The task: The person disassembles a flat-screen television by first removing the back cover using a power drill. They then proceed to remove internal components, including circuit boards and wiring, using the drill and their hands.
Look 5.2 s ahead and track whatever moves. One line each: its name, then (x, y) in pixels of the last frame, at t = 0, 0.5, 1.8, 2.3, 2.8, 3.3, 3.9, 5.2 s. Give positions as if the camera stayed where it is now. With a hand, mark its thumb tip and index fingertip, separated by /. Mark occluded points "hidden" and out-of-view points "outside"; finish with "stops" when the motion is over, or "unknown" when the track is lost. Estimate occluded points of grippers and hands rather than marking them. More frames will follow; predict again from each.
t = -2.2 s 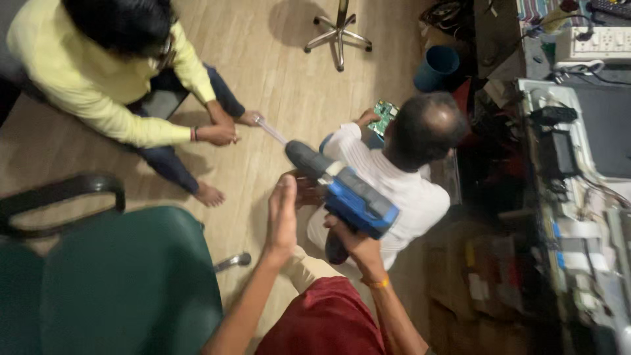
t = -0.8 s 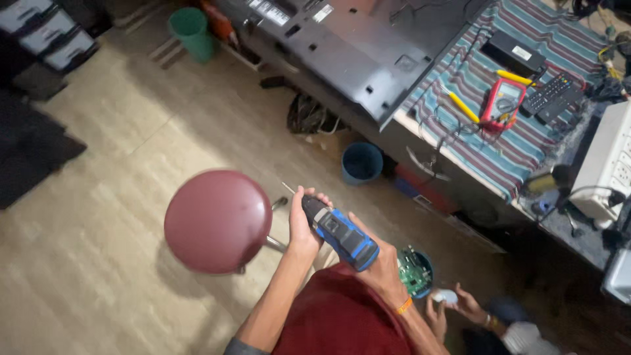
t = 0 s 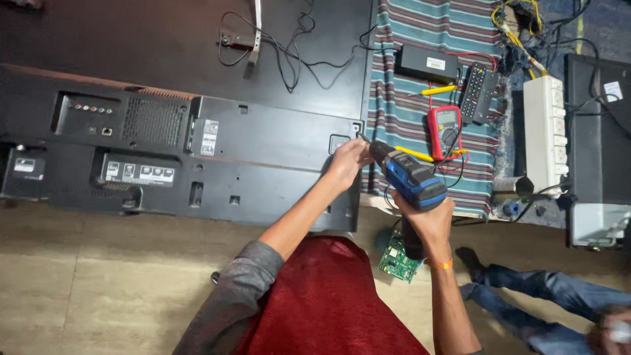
blue and black cordless drill: (408, 178) (412, 181) (437, 156) (446, 232) (426, 256) (415, 254) (416, 253) (418, 213)
left hand: (363, 143)/(368, 144) (364, 157)/(367, 156) (340, 147)/(352, 150) (325, 160)/(331, 178) (355, 221)/(365, 222) (352, 220)/(361, 220) (357, 222)/(364, 220) (322, 186)/(330, 191)
right hand: (393, 194)/(410, 187) (395, 192)/(412, 182) (430, 184)/(429, 152) (427, 256)/(443, 211) (417, 278)/(421, 236) (410, 278)/(412, 233) (408, 276)/(414, 238) (418, 249)/(413, 222)

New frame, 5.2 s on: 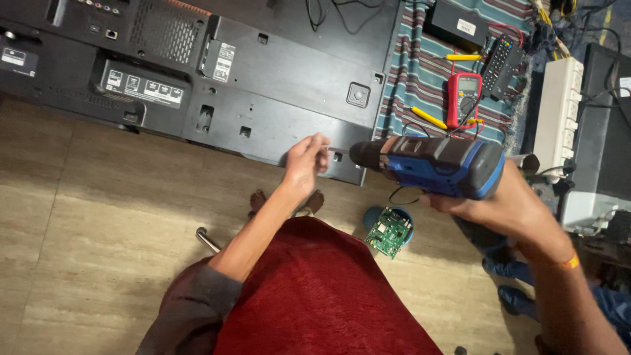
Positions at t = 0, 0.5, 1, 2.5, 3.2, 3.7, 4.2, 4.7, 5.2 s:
blue and black cordless drill: (438, 167) (411, 182) (402, 180) (424, 177) (306, 168) (301, 170) (305, 166) (294, 152) (300, 121)
left hand: (321, 136)/(329, 143) (339, 173)/(349, 169) (336, 176)/(347, 172) (303, 158)/(309, 156) (268, 153)/(275, 154) (271, 152)/(280, 153) (269, 147)/(278, 148) (265, 147)/(275, 149) (231, 131)/(243, 132)
right hand: (435, 205)/(431, 177) (404, 211)/(412, 185) (400, 208)/(398, 167) (421, 216)/(415, 171) (294, 195)/(307, 148) (286, 196)/(307, 153) (293, 191)/(308, 143) (317, 167)/(290, 125) (291, 155)/(293, 104)

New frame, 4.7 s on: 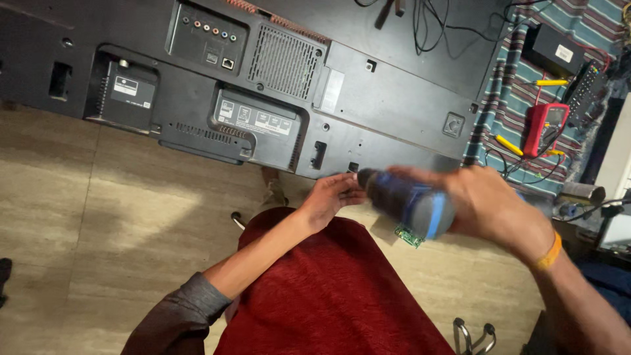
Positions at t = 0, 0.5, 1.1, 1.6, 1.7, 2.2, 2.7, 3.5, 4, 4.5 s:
blue and black cordless drill: (406, 201) (420, 174) (484, 177) (402, 89) (404, 87) (407, 88) (377, 16) (464, 63) (413, 79) (365, 72)
handful of small black screws: hidden hidden hidden hidden hidden (330, 97) (330, 93) (330, 87) (298, 79) (277, 73)
left hand: (350, 179)/(359, 180) (317, 164)/(327, 163) (344, 113)/(350, 125) (330, 79)/(337, 80) (330, 79)/(337, 81) (332, 82)/(339, 82) (330, 86)/(340, 87) (321, 63)/(337, 71) (288, 55)/(303, 60) (272, 58)/(282, 58)
right hand: (434, 219)/(399, 172) (413, 210)/(407, 153) (464, 219)/(473, 180) (387, 116)/(402, 95) (389, 114)/(404, 89) (390, 113)/(405, 91) (385, 58)/(392, 34) (447, 104)/(454, 61) (390, 113)/(400, 78) (341, 106)/(359, 83)

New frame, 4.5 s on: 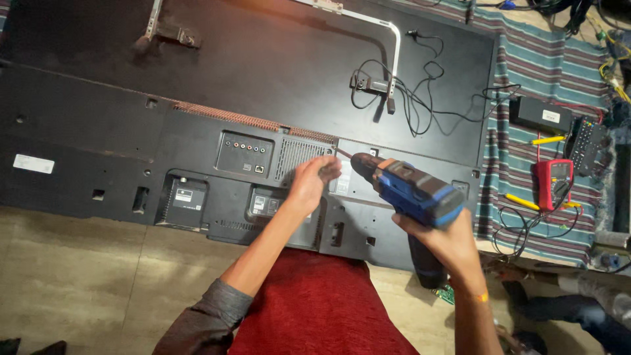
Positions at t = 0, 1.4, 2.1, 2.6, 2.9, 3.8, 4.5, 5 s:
blue and black cordless drill: (414, 192) (391, 134) (417, 221) (387, 231) (380, 231) (370, 182) (402, 253) (349, 292)
handful of small black screws: (326, 172) (335, 190) (318, 193) (315, 211) (313, 213) (314, 211) (283, 230) (295, 255)
left hand: (323, 160)/(331, 159) (333, 177)/(343, 174) (313, 166)/(323, 180) (312, 199)/(320, 197) (312, 198)/(320, 199) (312, 194)/(322, 194) (279, 219)/(288, 215) (299, 241)/(307, 245)
right hand: (395, 222)/(408, 198) (398, 166)/(399, 140) (404, 254)/(412, 206) (378, 259)/(387, 215) (372, 260)/(380, 215) (372, 217)/(357, 165) (392, 288)/(388, 226) (342, 316)/(347, 262)

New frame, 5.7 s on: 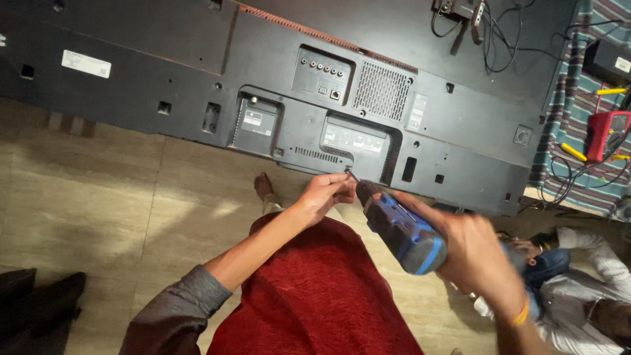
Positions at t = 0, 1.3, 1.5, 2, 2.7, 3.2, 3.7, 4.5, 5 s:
blue and black cordless drill: (402, 230) (384, 190) (373, 186) (365, 173) (389, 147) (378, 145) (368, 145) (368, 136) (318, 72)
handful of small black screws: hidden (304, 175) (302, 174) (304, 173) (301, 168) (302, 143) (301, 139) (302, 140) (295, 151)
left hand: (349, 181)/(356, 182) (303, 160)/(314, 163) (301, 157)/(310, 156) (303, 156)/(313, 154) (294, 151)/(307, 150) (298, 134)/(305, 129) (297, 128)/(303, 121) (296, 129)/(304, 120) (288, 141)/(299, 131)
right hand: (426, 252)/(405, 192) (375, 225)/(385, 187) (364, 217)/(373, 181) (368, 204)/(361, 151) (392, 188)/(390, 133) (374, 180)/(384, 152) (366, 176)/(368, 129) (369, 168)/(362, 115) (337, 118)/(325, 70)

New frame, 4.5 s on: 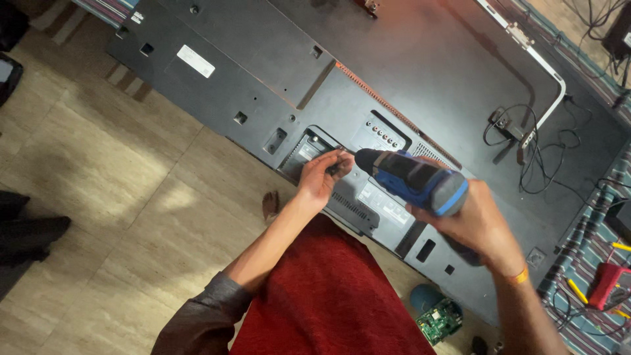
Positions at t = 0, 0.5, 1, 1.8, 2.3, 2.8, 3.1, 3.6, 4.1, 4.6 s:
blue and black cordless drill: (414, 181) (389, 113) (398, 124) (416, 138) (421, 147) (425, 176) (418, 176) (378, 172) (364, 164) (358, 134)
handful of small black screws: (335, 169) (327, 176) (321, 170) (319, 164) (317, 160) (324, 158) (312, 159) (306, 163) (306, 167) (301, 176)
left hand: (334, 157)/(343, 151) (325, 165)/(337, 159) (322, 154)/(333, 154) (382, 163)/(387, 125) (316, 138)/(327, 149) (326, 140)/(331, 141) (310, 146)/(320, 143) (300, 148)/(311, 143) (304, 153)/(313, 146) (298, 160)/(309, 157)
right hand: (407, 211)/(413, 162) (393, 157)/(393, 114) (401, 161)/(398, 119) (407, 177)/(409, 138) (418, 186)/(422, 142) (410, 213)/(418, 161) (403, 212)/(413, 156) (366, 204)/(376, 148) (355, 198)/(358, 138) (362, 172)/(341, 118)

